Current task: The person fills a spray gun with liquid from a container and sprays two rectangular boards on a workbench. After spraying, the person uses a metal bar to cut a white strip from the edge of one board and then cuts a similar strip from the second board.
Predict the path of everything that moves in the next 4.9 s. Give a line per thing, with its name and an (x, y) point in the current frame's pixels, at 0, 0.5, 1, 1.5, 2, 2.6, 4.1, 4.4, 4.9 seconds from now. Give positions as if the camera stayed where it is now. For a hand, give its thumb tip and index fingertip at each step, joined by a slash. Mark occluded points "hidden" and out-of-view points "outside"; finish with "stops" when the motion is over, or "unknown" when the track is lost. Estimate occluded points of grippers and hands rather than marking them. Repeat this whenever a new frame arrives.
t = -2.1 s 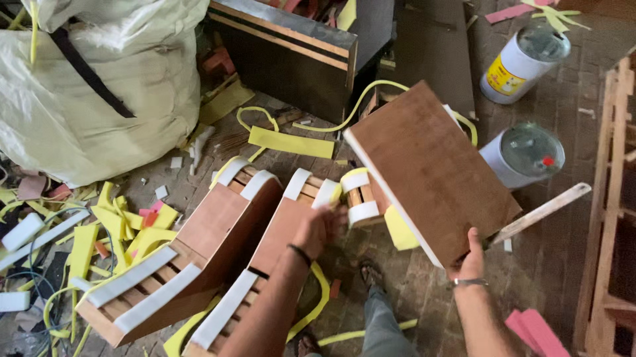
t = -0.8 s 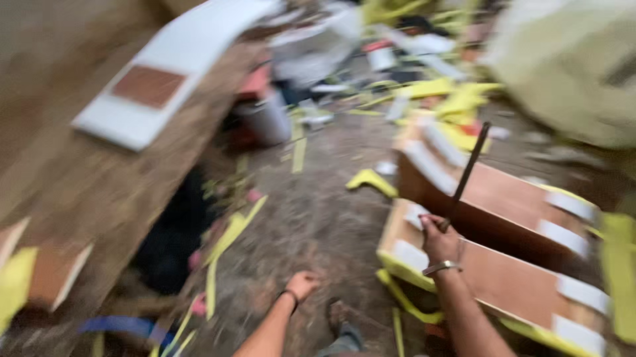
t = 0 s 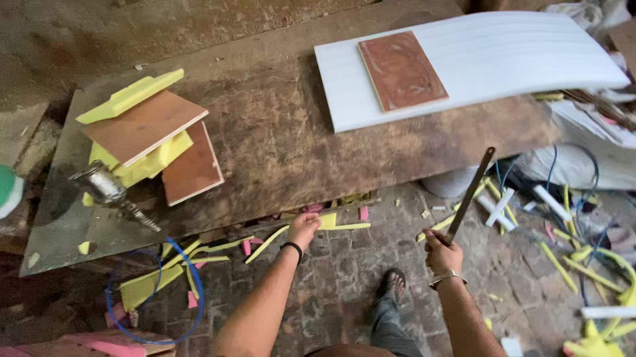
long flat metal blade: (471, 194) (455, 143) (457, 144) (393, 107) (395, 99) (403, 59) (330, 91) stops
brown board with black lettering: (401, 70) (401, 70) (391, 68) (335, 100) (333, 117) (328, 88) (280, 127) stops
large white foam sheet: (467, 64) (467, 64) (437, 69) (388, 88) (395, 165) stops
left hand: (319, 222)/(316, 217) (340, 136)/(329, 135) (340, 121)/(337, 131) (274, 177)/(260, 173) (298, 158)/(301, 151) (290, 109)/(288, 106) (263, 152)/(261, 154) stops
right hand: (427, 233)/(425, 234) (426, 185)/(422, 184) (425, 176)/(420, 177) (395, 145)/(388, 143) (383, 137)/(377, 137) (368, 91)/(365, 94) (314, 127)/(316, 129) stops

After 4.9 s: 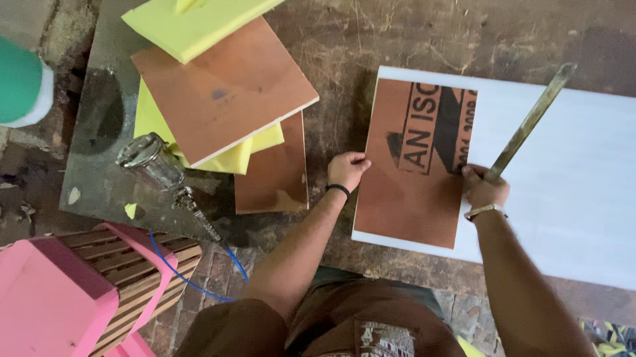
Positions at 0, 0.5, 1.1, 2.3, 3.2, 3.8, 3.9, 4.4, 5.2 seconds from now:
long flat metal blade: (530, 121) (531, 124) (531, 123) (525, 119) (484, 91) (481, 84) (480, 92) (453, 204) (476, 142)
left hand: (368, 163)/(363, 157) (370, 170)/(359, 154) (374, 152)/(355, 129) (360, 204)/(349, 179) (443, 174)/(442, 138) (442, 175)/(443, 139) (441, 175)/(443, 139) (448, 170)/(448, 136) (441, 176)/(441, 140)
right hand: (466, 170)/(467, 171) (466, 169)/(467, 170) (465, 166)/(466, 168) (465, 167)/(466, 168) (465, 148)/(479, 128) (462, 147)/(469, 125) (461, 158)/(467, 138) (445, 264)/(454, 242) (451, 204)/(472, 181)

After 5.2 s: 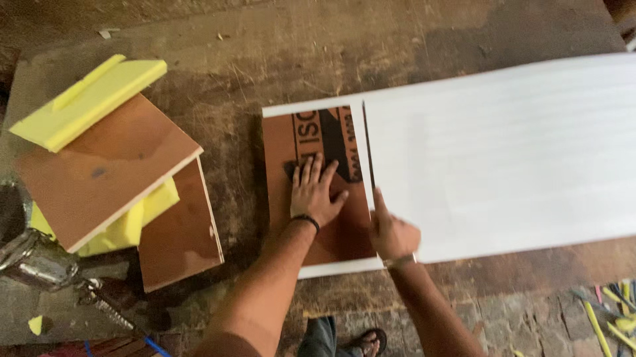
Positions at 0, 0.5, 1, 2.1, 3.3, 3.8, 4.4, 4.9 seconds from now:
long flat metal blade: (370, 154) (348, 93) (369, 185) (369, 194) (390, 276) (402, 230) (591, 203) outside
brown board with black lettering: (318, 186) (314, 158) (320, 178) (319, 182) (310, 192) (312, 188) (349, 192) (349, 192)
large white foam sheet: (472, 167) (472, 167) (472, 167) (472, 167) (472, 167) (472, 167) outside outside
left hand: (345, 193)/(333, 160) (345, 192)/(334, 160) (348, 188)/(337, 156) (347, 189)/(338, 158) (345, 190)/(337, 159) (346, 191)/(339, 159) (424, 169)/(381, 158) (471, 207)/(437, 207)
right hand: (371, 217)/(381, 190) (355, 142)/(356, 123) (383, 244)/(376, 212) (377, 252)/(380, 225) (404, 327)/(406, 301) (420, 291)/(423, 286) (536, 222)/(524, 231) (587, 219)/(595, 223)

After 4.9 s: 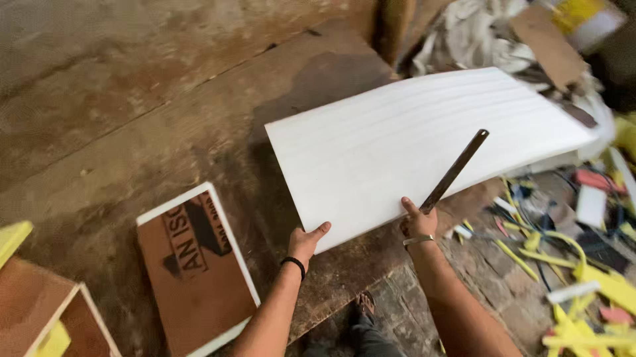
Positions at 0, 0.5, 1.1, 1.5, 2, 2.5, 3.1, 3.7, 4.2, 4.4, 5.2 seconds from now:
long flat metal blade: (455, 171) outside outside outside outside (354, 303) (288, 307) (399, 252) (372, 229) (365, 217) (405, 320)
brown board with black lettering: (197, 273) (197, 273) hidden hidden hidden (227, 342) (259, 298) (302, 301) (325, 290) (331, 287) (331, 292)
large white foam sheet: (422, 149) outside outside outside outside hidden hidden hidden hidden hidden hidden
left hand: (329, 223)/(317, 231) (414, 270)/(400, 254) outside outside outside (258, 318)/(240, 307) (250, 278)/(223, 259) (359, 353)/(362, 290) (383, 299)/(351, 250) (385, 298)/(354, 247) (381, 295)/(353, 244)
right hand: (405, 197)/(414, 197) (512, 328)/(522, 339) outside outside outside (381, 356)/(379, 343) outside (397, 297)/(403, 281) (389, 280)/(387, 256) (380, 259)/(377, 239) outside/(426, 356)

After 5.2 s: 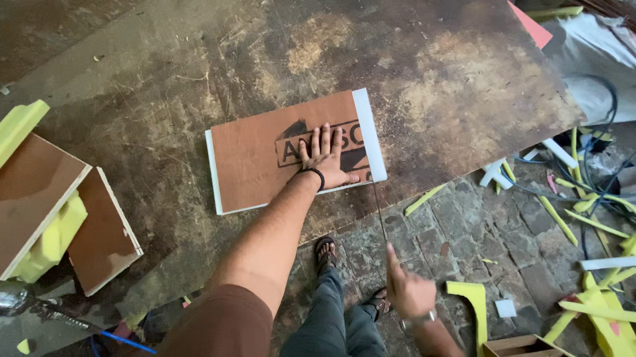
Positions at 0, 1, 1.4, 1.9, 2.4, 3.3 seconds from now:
long flat metal blade: (380, 210) (370, 160) (376, 183) (375, 187) (457, 184) (359, 151)
brown board with black lettering: (290, 152) (292, 151) (290, 154) (288, 156) (290, 158) (288, 165)
left hand: (358, 181)/(338, 127) (362, 180)/(339, 128) (359, 183)/(339, 129) (356, 181)/(337, 129) (289, 145)/(268, 109) (342, 169)/(315, 132)
right hand: (390, 271)/(392, 243) (380, 209)/(380, 179) (390, 229)/(389, 205) (386, 232)/(386, 206) (407, 244)/(430, 233) (368, 208)/(375, 182)

